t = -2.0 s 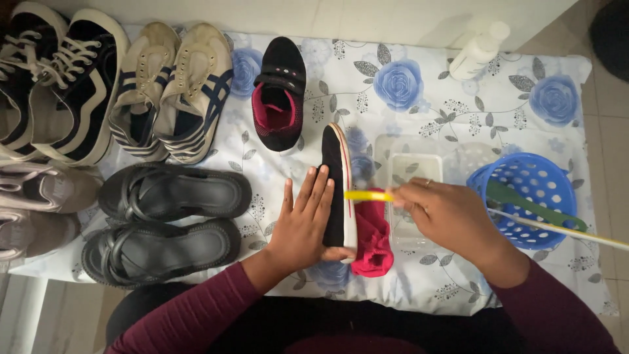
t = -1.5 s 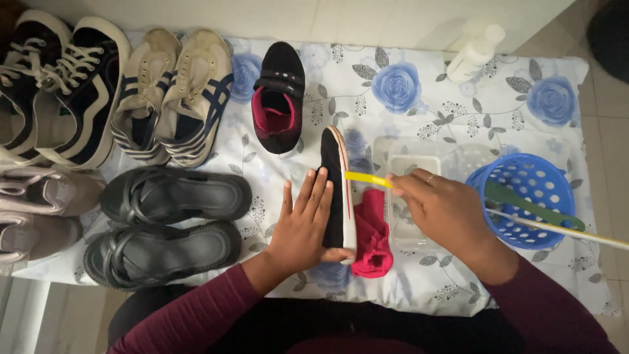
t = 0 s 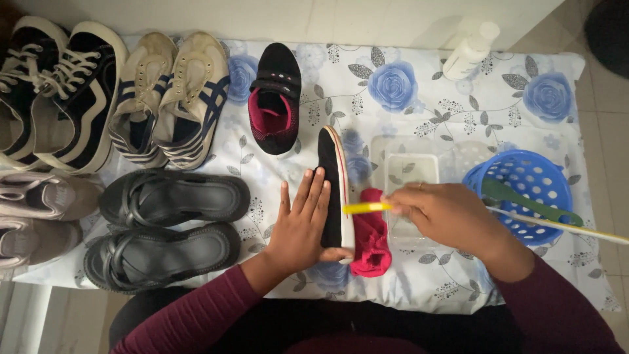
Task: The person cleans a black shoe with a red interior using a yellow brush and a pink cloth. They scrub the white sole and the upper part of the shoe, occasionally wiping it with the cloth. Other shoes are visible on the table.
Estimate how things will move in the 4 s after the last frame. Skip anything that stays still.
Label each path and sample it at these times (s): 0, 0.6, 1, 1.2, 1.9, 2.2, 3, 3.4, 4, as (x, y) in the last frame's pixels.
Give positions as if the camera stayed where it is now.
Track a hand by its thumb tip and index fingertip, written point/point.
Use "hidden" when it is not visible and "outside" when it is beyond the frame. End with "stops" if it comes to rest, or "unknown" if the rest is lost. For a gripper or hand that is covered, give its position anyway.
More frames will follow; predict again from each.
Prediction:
yellow brush: (378, 206) (376, 197) (377, 195) (375, 217) (374, 208) (372, 223) (373, 217) (374, 218) (375, 203)
right hand: (394, 206)/(388, 209) (394, 200)/(387, 203) (397, 197)/(395, 203) (391, 215)/(388, 222) (387, 206)/(390, 211) (383, 220)/(387, 226) (388, 216)/(386, 222) (389, 219)/(393, 222) (394, 203)/(395, 210)

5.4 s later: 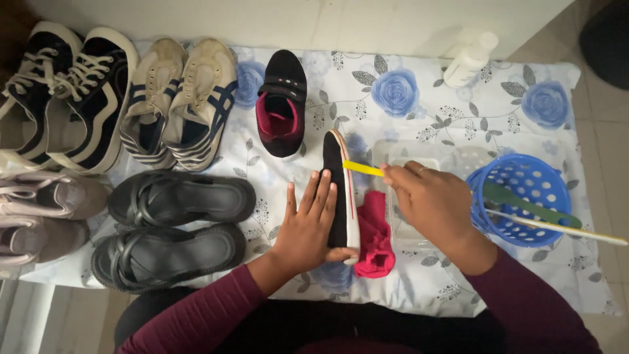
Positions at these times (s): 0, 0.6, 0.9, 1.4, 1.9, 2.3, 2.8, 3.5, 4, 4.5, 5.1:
black shoe with red interior and white sole: (342, 196) (340, 194) (340, 197) (341, 195) (341, 193) (348, 210) (355, 210) (351, 209) stops
yellow brush: (375, 172) (419, 192) (429, 202) (422, 203) (418, 206) (419, 208) (429, 201) (396, 196) (377, 189) (372, 178) (365, 171)
left hand: (358, 259)/(334, 184) (359, 262)/(352, 199) (361, 276)/(367, 220) (355, 253)/(364, 224) (356, 232)/(364, 223) (366, 272)/(372, 254) (376, 286)/(363, 223) (377, 281)/(346, 207) (373, 278)/(344, 207) stops
right hand: (392, 179)/(389, 181) (448, 224)/(431, 191) (472, 239)/(442, 203) (465, 235)/(433, 200) (462, 236)/(428, 204) (464, 240)/(429, 206) (470, 235)/(442, 199) (429, 211)/(405, 187) (425, 197)/(386, 186) (422, 192)/(380, 175) (437, 192)/(370, 174)

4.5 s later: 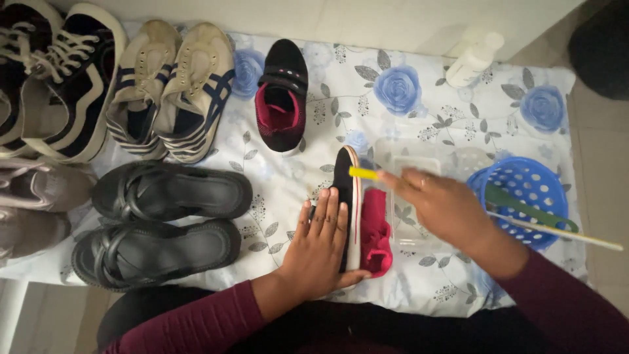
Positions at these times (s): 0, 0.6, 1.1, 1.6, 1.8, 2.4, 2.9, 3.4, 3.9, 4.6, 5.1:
yellow brush: (372, 175) (366, 168) (364, 166) (367, 168) (371, 188) (367, 169) (372, 178) (372, 162) (365, 174) (367, 169) (372, 180)
right hand: (422, 191)/(381, 173) (438, 191)/(372, 171) (433, 187)/(372, 168) (434, 187)/(377, 168) (439, 203)/(380, 188) (425, 178)/(377, 164) (447, 184)/(380, 177) (430, 174)/(381, 158) (422, 186)/(376, 175) (415, 175)/(378, 164) (427, 192)/(381, 176)

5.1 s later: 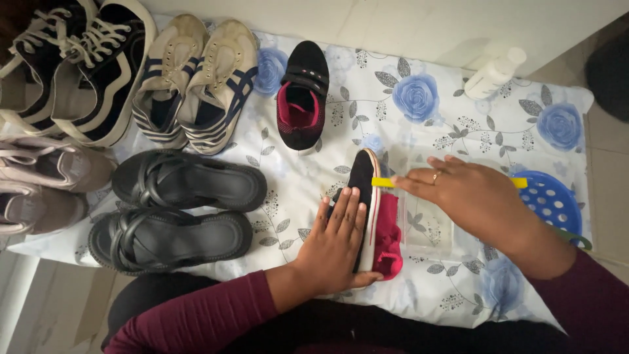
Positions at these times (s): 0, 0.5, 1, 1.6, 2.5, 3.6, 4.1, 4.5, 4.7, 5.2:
yellow brush: (388, 183) (379, 180) (374, 178) (385, 179) (386, 183) (381, 225) (378, 237) (385, 230) (430, 197) (440, 228)
left hand: (384, 277)/(364, 203) (385, 277)/(364, 204) (384, 279)/(363, 204) (383, 278)/(360, 204) (374, 277)/(350, 204) (376, 277)/(353, 204) (378, 279)/(353, 205) (379, 281)/(357, 204) (380, 287)/(357, 203) (371, 308)/(362, 204)
right hand: (442, 198)/(398, 180) (431, 201)/(389, 183) (441, 204)/(383, 179) (423, 203)/(391, 179) (430, 204)/(390, 183) (432, 238)/(388, 226) (410, 252)/(385, 235) (419, 251)/(397, 226) (449, 236)/(439, 197) (435, 251)/(426, 222)

